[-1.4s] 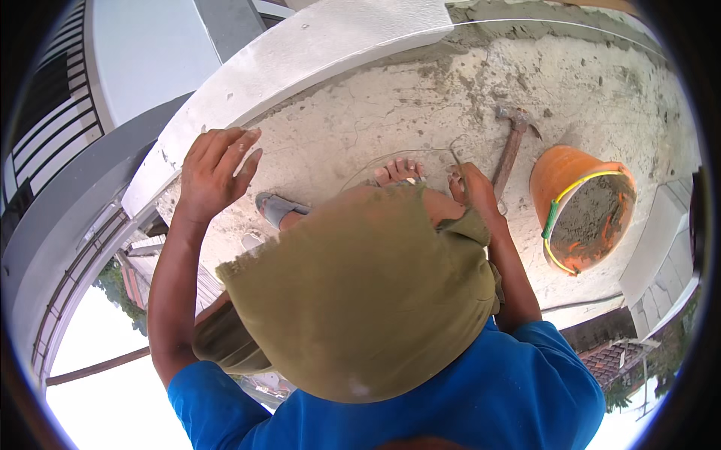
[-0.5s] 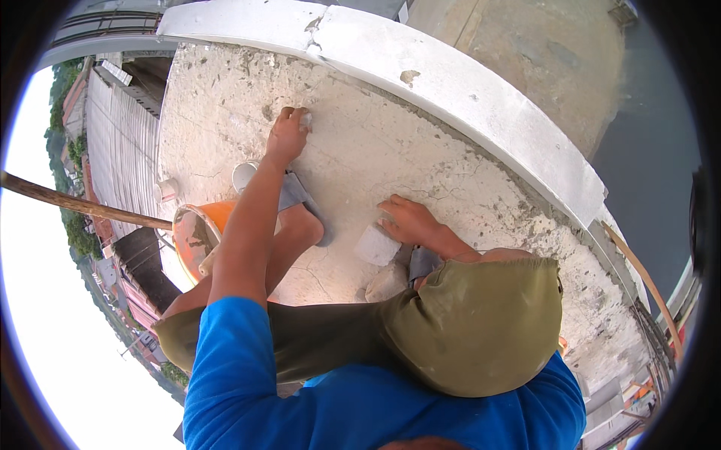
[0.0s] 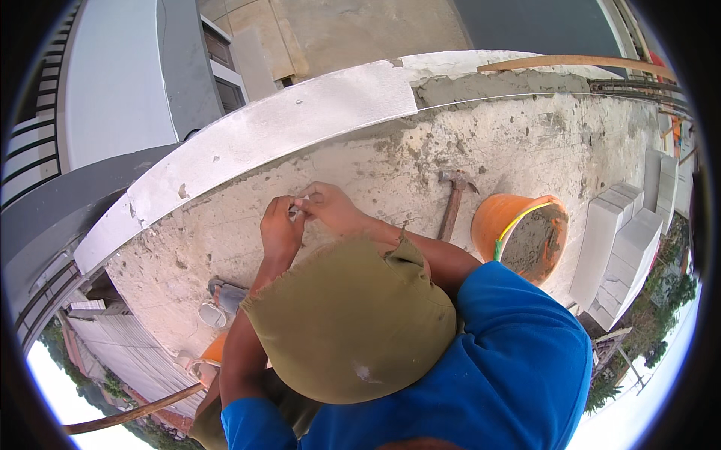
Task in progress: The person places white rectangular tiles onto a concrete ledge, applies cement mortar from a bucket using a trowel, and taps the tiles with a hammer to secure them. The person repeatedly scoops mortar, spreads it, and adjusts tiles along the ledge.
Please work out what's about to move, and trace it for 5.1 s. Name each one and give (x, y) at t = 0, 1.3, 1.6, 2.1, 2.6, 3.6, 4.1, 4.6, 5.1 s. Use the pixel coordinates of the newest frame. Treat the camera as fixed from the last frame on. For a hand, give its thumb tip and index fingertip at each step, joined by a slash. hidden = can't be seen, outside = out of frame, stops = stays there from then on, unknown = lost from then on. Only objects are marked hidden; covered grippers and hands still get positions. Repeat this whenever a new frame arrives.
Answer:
small white block chip: (299, 206) (384, 184) (378, 188) (380, 177) (403, 114) hidden hidden hidden hidden
left hand: (304, 213)/(297, 203) (384, 175)/(371, 188) (371, 171)/(369, 192) (362, 157)/(376, 181) (395, 121)/(411, 77) (376, 112)/(398, 74) (378, 111)/(403, 74) (375, 109)/(397, 71) (372, 112)/(395, 75)
right hand: (298, 202)/(297, 199) (384, 181)/(376, 186) (382, 177)/(369, 196) (381, 187)/(386, 174) (402, 118)/(402, 118) (391, 109)/(391, 105) (386, 97)/(386, 94) (383, 99)/(379, 97) (379, 107)/(380, 101)

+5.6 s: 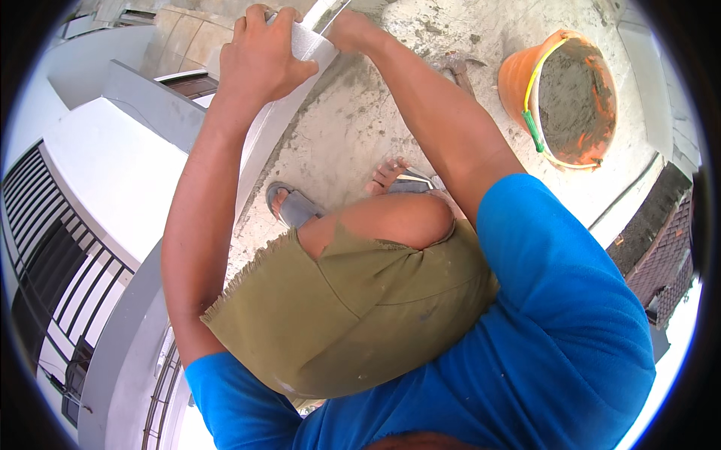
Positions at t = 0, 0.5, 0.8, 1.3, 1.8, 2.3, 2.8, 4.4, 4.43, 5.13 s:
mortar trowel with pale handle: hidden hidden hidden hidden hidden hidden hidden (345, 377) (346, 377) (346, 318)
left hand: (303, 63)/(294, 17) (303, 64)/(290, 21) (303, 64)/(290, 20) (305, 66)/(288, 18) (251, 63)/(226, 28) (248, 149)/(213, 117) (212, 186)/(181, 158) (344, 384)/(348, 383) (346, 380)/(349, 380) (365, 310)/(349, 323)
right hand: (336, 40)/(331, 38) (342, 36)/(337, 34) (413, 60)/(411, 55) (410, 99)/(405, 81) (436, 107)/(435, 99) (462, 106)/(474, 92) (396, 92)/(391, 74) (305, 164)/(306, 159) (301, 178)/(303, 173) (347, 333)/(351, 318)

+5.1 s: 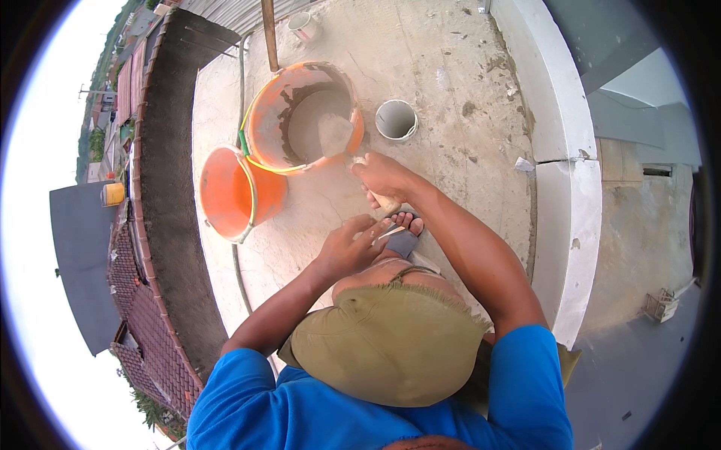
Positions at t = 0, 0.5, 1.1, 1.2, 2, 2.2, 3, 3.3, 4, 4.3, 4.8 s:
mortar trowel with pale handle: (370, 180) (375, 137) (494, 278) (495, 265) (499, 327) (500, 351) (505, 340) (509, 322) (496, 346) (504, 238) (513, 236)
wedge-shaped white block fragment: (524, 164) (524, 164) (524, 164) (524, 164) (524, 164) (524, 164) (524, 164) (524, 164) (524, 164) (524, 164) (478, 112)
left hand: (378, 236)/(384, 220) (359, 268)/(368, 249) (357, 233)/(362, 222) (358, 217)/(363, 206) (363, 151)/(366, 139) (366, 146)/(369, 133) (370, 143)/(370, 133) (367, 148)/(368, 138) (390, 175)/(391, 166) (498, 165)/(502, 150) (470, 119)/(469, 105)
right hand: (350, 168)/(360, 178) (392, 155)/(395, 138) (492, 306)/(502, 293) (487, 292)/(498, 281) (488, 341)/(497, 336) (486, 366)/(493, 360) (495, 361)/(505, 355) (504, 335)/(510, 330) (482, 358)/(490, 354) (492, 268)/(501, 255) (497, 256)/(512, 248)

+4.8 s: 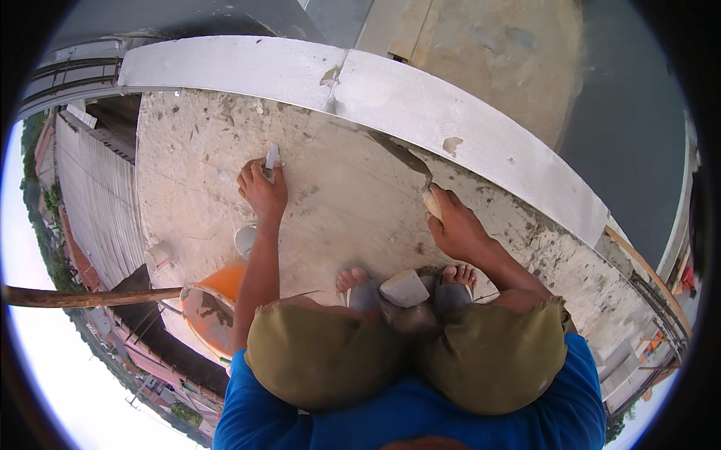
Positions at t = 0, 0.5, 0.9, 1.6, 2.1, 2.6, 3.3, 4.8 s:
claw hammer with wooden handle: (529, 294) (529, 294) (529, 294) (529, 294) (570, 70) (395, 61) (391, 59) (432, 17)
mortar trowel with pale handle: (421, 172) (468, 192) (471, 214) stops
left hand: (279, 164)/(265, 159) (283, 161)/(263, 155) (276, 154)/(256, 149) (196, 146)/(192, 132) (398, 111)/(348, 121) (349, 118)/(333, 110) (346, 121)/(338, 112) (404, 104)/(348, 101)
right hand: (427, 216)/(431, 186) (467, 231)/(474, 204) (513, 260)/(517, 259) (504, 309)/(510, 309) (590, 127)/(589, 95) (437, 80)/(417, 49) (449, 79)/(420, 45) (485, 63)/(460, 23)

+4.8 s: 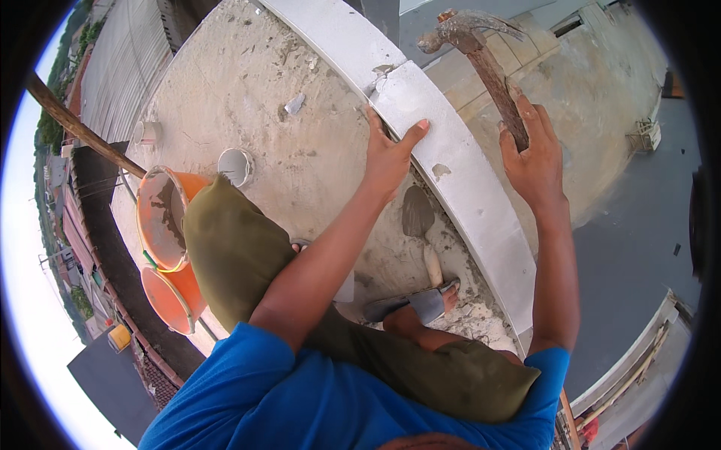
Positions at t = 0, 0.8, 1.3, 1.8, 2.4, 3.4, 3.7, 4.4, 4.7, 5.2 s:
claw hammer with wooden handle: (491, 77) (323, 141) (347, 138) (344, 133) (307, 123) (246, 133) (321, 113) (324, 109) (263, 80) (432, 69)
left hand: (428, 124)/(387, 99) (453, 149)/(441, 130) (458, 143)/(439, 137) (452, 141)/(430, 141) (415, 131)/(409, 124) (380, 77)/(374, 89) (379, 73)/(374, 87) (375, 72)/(372, 90) (356, 74)/(366, 75) (401, 120)/(392, 108)
right hand: (508, 131)/(507, 91) (369, 157)/(339, 142) (387, 151)/(373, 134) (387, 156)/(385, 139) (355, 142)/(343, 116) (308, 127)/(306, 113) (342, 131)/(343, 119) (336, 149)/(332, 128) (339, 97)/(321, 71) (487, 126)/(485, 85)

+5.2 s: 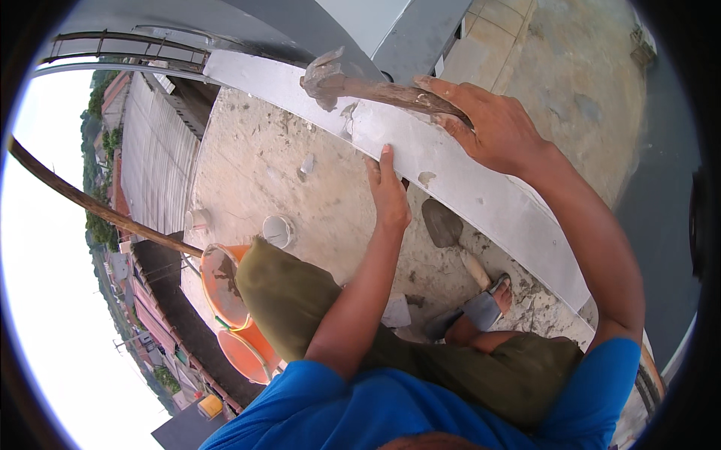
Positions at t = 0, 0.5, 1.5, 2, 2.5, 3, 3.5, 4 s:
claw hammer with wooden handle: (383, 93) (418, 87) (394, 96) (393, 100) (474, 56) (436, 128) (412, 153) (437, 170)
left hand: (385, 148)/(381, 139) (387, 148)/(375, 140) (386, 144)/(375, 138) (388, 143)/(371, 143) (391, 125)/(376, 91) (360, 99)/(360, 73) (365, 98)/(368, 70) (395, 114)/(389, 79)
right hand: (445, 120)/(424, 84) (477, 130)/(455, 95) (449, 120)/(420, 92) (447, 123)/(423, 97) (502, 102)/(509, 78) (438, 182)/(456, 141) (420, 196)/(430, 157) (455, 227)/(459, 183)

